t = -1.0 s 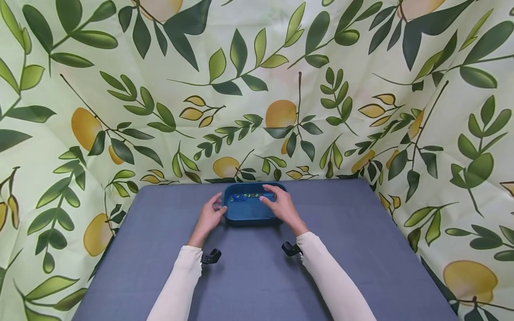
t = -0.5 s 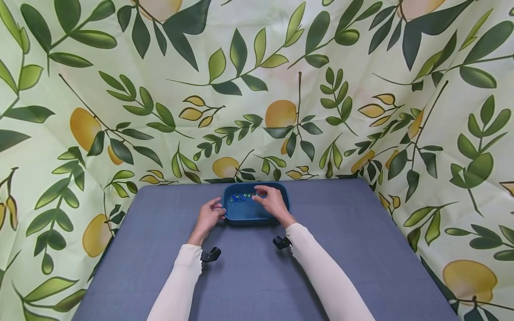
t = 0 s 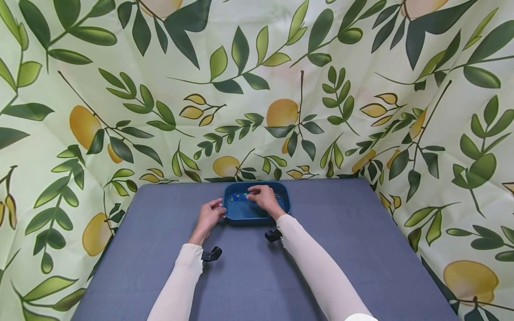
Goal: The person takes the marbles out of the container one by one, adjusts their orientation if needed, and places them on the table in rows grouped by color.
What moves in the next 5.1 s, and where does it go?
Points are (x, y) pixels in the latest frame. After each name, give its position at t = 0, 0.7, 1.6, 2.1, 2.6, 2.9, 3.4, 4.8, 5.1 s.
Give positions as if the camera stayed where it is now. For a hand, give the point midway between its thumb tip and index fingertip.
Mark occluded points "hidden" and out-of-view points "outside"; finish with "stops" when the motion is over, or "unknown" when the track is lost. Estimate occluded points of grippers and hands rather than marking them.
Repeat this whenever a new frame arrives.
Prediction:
blue glass marble: hidden (242, 198) (242, 198) (243, 198) (242, 199) (241, 196) (240, 190) (240, 231) (238, 235)
right hand: (250, 194) (246, 199) (245, 199) (245, 201) (244, 203) (243, 197) (243, 192) (240, 235) (239, 239)

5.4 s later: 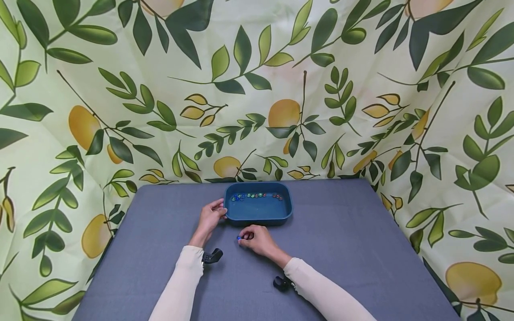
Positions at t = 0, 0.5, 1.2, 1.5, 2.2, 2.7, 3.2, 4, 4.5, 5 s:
right hand: (240, 243) (240, 245) (241, 246) (243, 239) (247, 201) (246, 193) (247, 191) (244, 195) (239, 200) (239, 203)

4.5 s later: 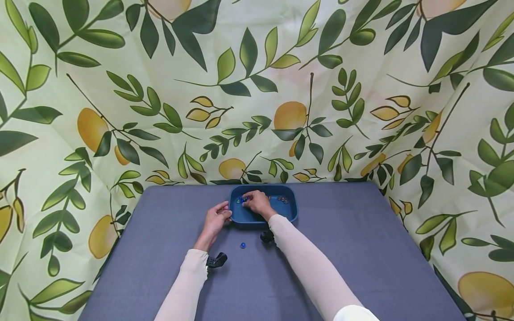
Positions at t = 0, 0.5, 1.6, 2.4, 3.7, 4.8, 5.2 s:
deep blue glass marble: (243, 200) (243, 201) (239, 207) (238, 206) (247, 201) (251, 240) (252, 242)
right hand: (244, 202) (244, 205) (238, 208) (238, 207) (247, 204) (252, 244) (253, 247)

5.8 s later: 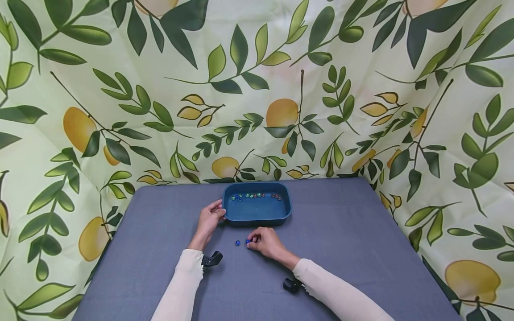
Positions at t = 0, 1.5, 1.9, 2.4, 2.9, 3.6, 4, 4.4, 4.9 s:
right hand: (249, 246) (258, 233) (261, 212) (255, 193) (248, 189) (242, 195) (242, 198) stops

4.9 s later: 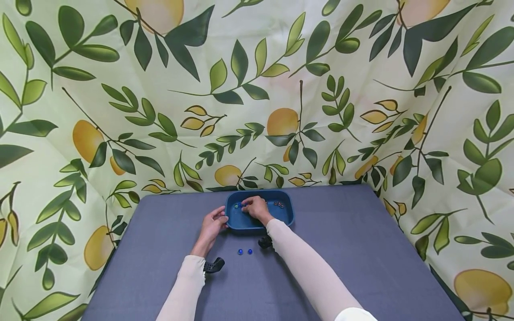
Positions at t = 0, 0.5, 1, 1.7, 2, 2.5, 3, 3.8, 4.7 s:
blue swirled glass marble: (243, 207) (244, 208) (244, 208) (244, 207) (243, 205) (243, 198) (245, 203) (257, 227) (259, 246)
right hand: (243, 208) (245, 209) (245, 209) (245, 211) (244, 206) (244, 199) (247, 205) (257, 230) (261, 252)

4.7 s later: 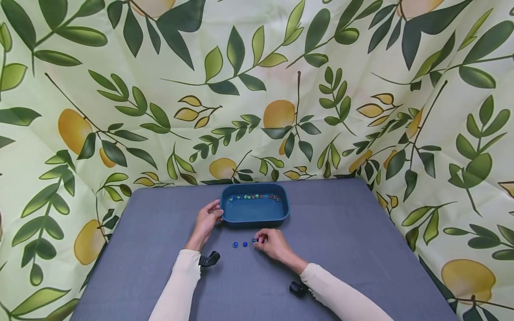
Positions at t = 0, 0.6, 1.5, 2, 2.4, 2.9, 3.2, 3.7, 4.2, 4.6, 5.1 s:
right hand: (257, 245) (257, 247) (260, 232) (261, 210) (258, 199) (251, 188) (249, 187) (243, 189) (243, 195) stops

